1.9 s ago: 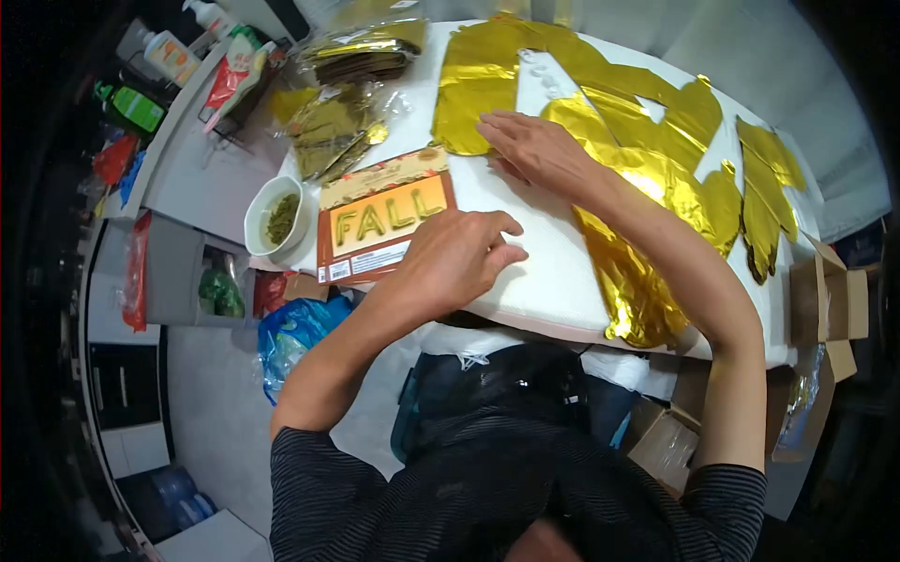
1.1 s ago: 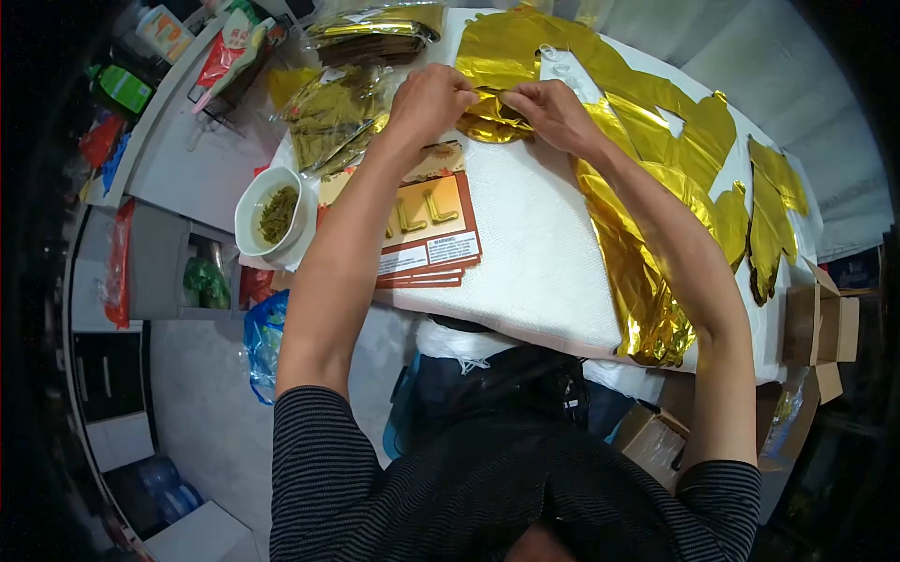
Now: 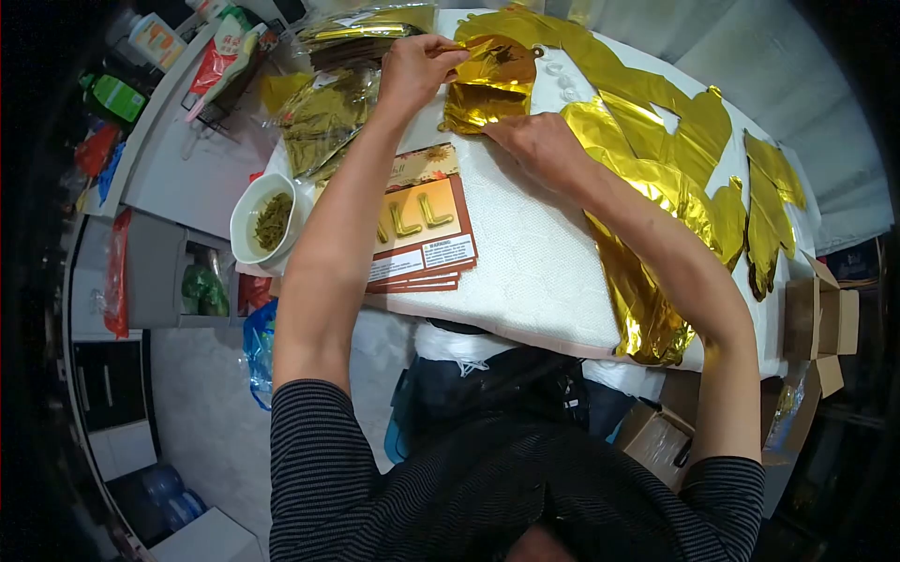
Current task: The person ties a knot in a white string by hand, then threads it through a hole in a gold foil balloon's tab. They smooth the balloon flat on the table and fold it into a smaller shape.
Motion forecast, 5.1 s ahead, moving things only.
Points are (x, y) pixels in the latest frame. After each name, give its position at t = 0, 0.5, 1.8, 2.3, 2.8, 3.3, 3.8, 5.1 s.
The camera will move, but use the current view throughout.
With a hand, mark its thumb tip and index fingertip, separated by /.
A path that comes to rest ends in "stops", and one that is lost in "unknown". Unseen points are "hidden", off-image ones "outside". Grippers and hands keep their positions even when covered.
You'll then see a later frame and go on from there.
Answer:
gold foil letter L balloon: (495, 67) (497, 72) (495, 40) outside outside (697, 152) (671, 220) (679, 266)
left hand: (467, 54)/(460, 52) (474, 60)/(470, 57) (463, 38)/(461, 20) (504, 49)/(496, 47) (548, 16)/(528, 22) (638, 52)/(651, 74) (648, 102)/(649, 109) (651, 128)/(641, 138)
right hand: (502, 140)/(505, 136) (492, 123)/(495, 119) (504, 40)/(504, 17) outside unknown

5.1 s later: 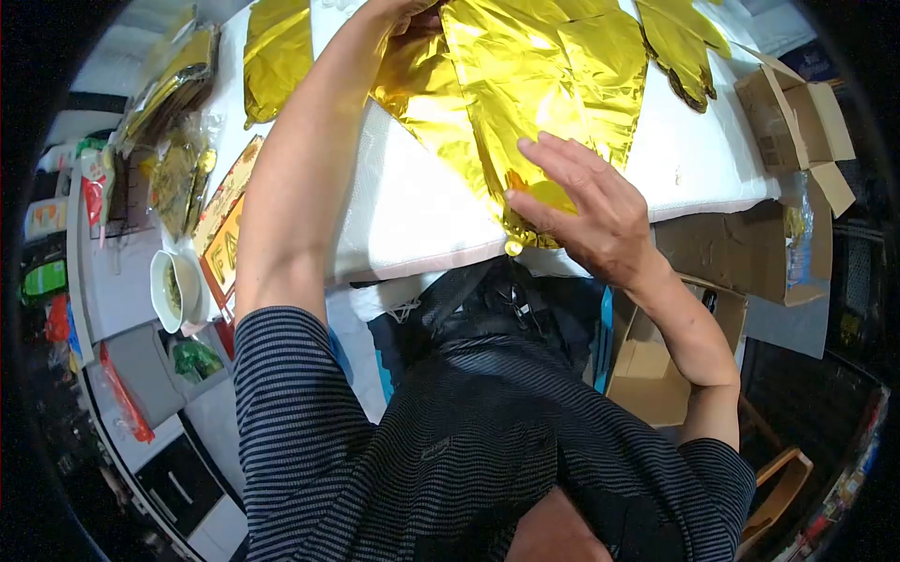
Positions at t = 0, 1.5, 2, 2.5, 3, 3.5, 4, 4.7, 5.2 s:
gold foil letter L balloon: (532, 105) (530, 107) (561, 122) (568, 115) (556, 124) (544, 140) (540, 109) (535, 91) (516, 107)
left hand: outside/(446, 1) outside outside/(446, 3) outside outside/(429, 1) outside outside outside outside
right hand: (551, 201)/(522, 188) (575, 211)/(540, 187) (637, 197)/(626, 202) (632, 197)/(617, 202) (608, 202)/(606, 233) (600, 215)/(612, 244) (597, 219)/(611, 247) (580, 212)/(588, 232) (579, 217)/(588, 240)

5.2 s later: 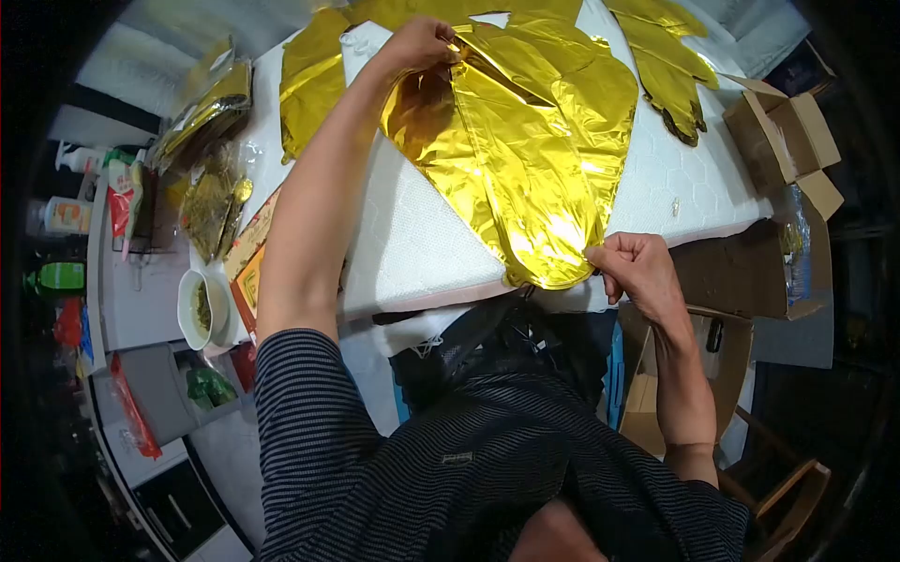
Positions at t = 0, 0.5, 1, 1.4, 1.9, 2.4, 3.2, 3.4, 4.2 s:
gold foil letter L balloon: (534, 155) (546, 163) (541, 158) (543, 145) (543, 149) (551, 153) (539, 181) (557, 161) (557, 161)
left hand: (468, 54)/(455, 50) (481, 47)/(475, 50) (480, 39)/(473, 43) (492, 38)/(490, 27) (480, 44)/(484, 33) (532, 69)/(529, 31) (540, 105)/(535, 66) (529, 70)/(525, 41) outside
right hand: (588, 249)/(597, 270) (587, 249)/(593, 267) (587, 251)/(594, 267) (590, 250)/(599, 270) (589, 253)/(599, 271) (590, 252)/(600, 272) (633, 242)/(627, 248) (616, 275)/(607, 268) (723, 186)/(735, 134)

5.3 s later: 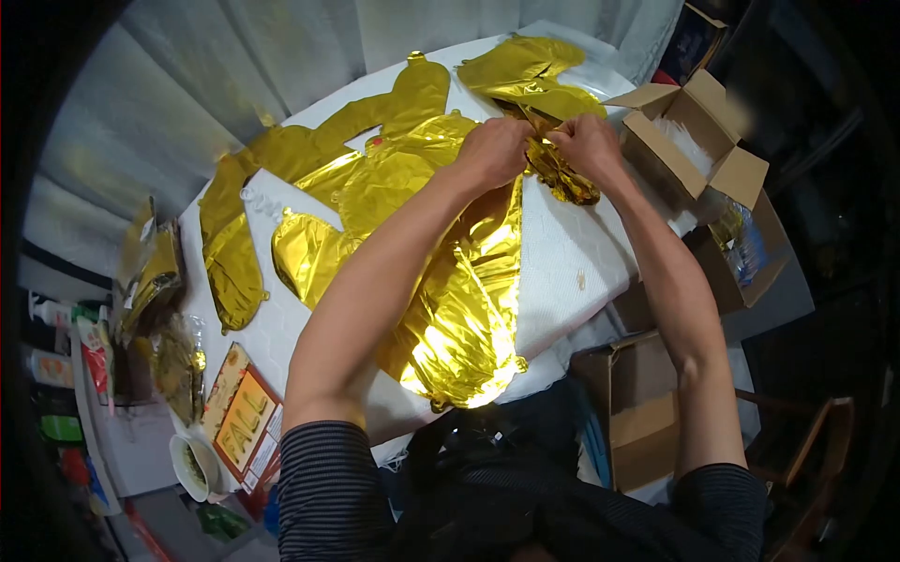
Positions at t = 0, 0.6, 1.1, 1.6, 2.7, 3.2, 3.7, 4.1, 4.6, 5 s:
gold foil letter F balloon: (546, 119) (546, 0) (575, 117) (581, 160) (436, 270) (440, 274) (445, 277) (442, 263) (440, 247) (430, 251)
left hand: (519, 148)/(526, 142) (546, 133)/(528, 132) (511, 48)/(526, 64) (537, 67)/(533, 69) (366, 170)/(359, 161) unknown
right hand: (553, 137)/(561, 140) outside (541, 184)/(540, 174) (587, 265)/(583, 253) (481, 403)/(459, 400) unknown

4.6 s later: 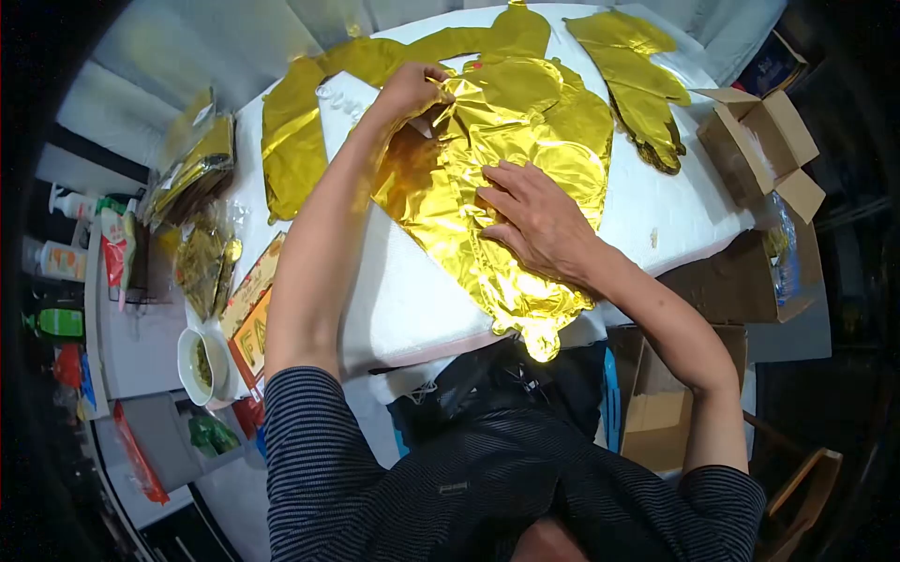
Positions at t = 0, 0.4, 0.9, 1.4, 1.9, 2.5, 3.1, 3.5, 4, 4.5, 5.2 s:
gold foil letter A balloon: (429, 197) (429, 197) (424, 196) (433, 206) (454, 184) (468, 177) (479, 178) (495, 159) (507, 144) (483, 147) (447, 206)
left hand: (455, 97)/(444, 81) (392, 95)/(385, 93) (368, 159)/(356, 175) (384, 141)/(376, 155) (433, 145)/(418, 142) (448, 232)/(436, 172) (461, 180)/(421, 127) (494, 191)/(434, 123) (522, 175)/(458, 111) (464, 163)/(395, 128) (400, 182)/(389, 164)
right hand: (493, 230)/(485, 192) (494, 229)/(487, 194) (494, 229)/(486, 195) (491, 227)/(482, 194) (487, 230)/(483, 195) (491, 227)/(486, 194) (491, 226)/(489, 198) (496, 226)/(487, 200) (491, 232)/(490, 213) (488, 227)/(481, 198) (490, 227)/(475, 197)

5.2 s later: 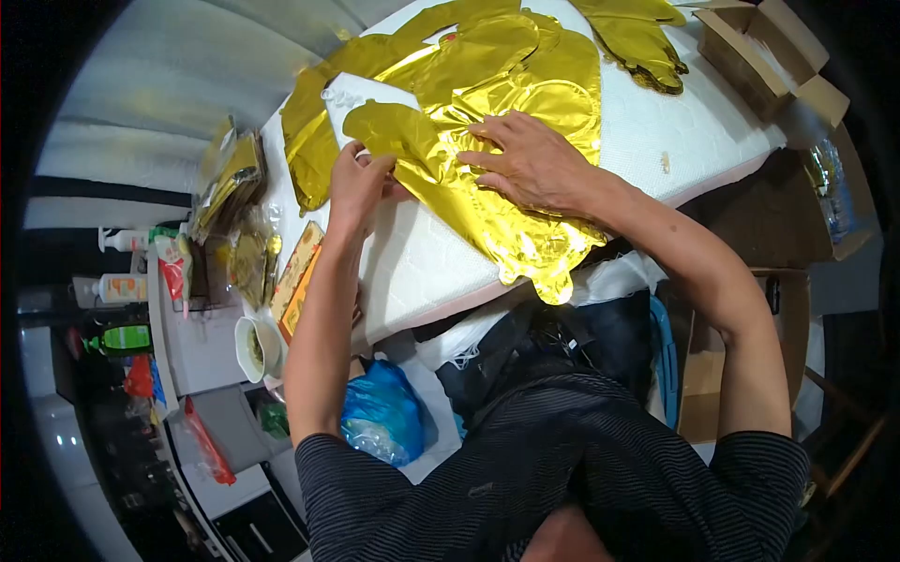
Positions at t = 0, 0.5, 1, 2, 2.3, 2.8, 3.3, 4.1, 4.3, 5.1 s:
gold foil letter F balloon: (517, 129) (517, 129) (517, 129) (517, 129) (517, 129) (517, 129) (517, 129) (516, 172) (507, 166) (520, 154)
gold foil letter A balloon: (425, 166) (435, 132) (444, 135) (459, 137) (463, 142) (463, 133) (467, 145) (469, 158) (470, 155) (472, 141)
left hand: (395, 156)/(386, 143) (438, 125)/(418, 108) (452, 180)/(434, 127) (458, 185)/(436, 133) (460, 159)/(437, 112) (471, 166)/(446, 113) (466, 161)/(459, 117) (473, 170)/(454, 115) unknown
right hand: (485, 179)/(464, 154) (482, 180)/(464, 156) (485, 179)/(467, 155) (488, 177)/(481, 159) (491, 175)/(478, 156) (491, 175)/(482, 159) (485, 176)/(479, 158) (555, 287)/(507, 269) (514, 245)/(472, 235) (513, 249)/(484, 239)

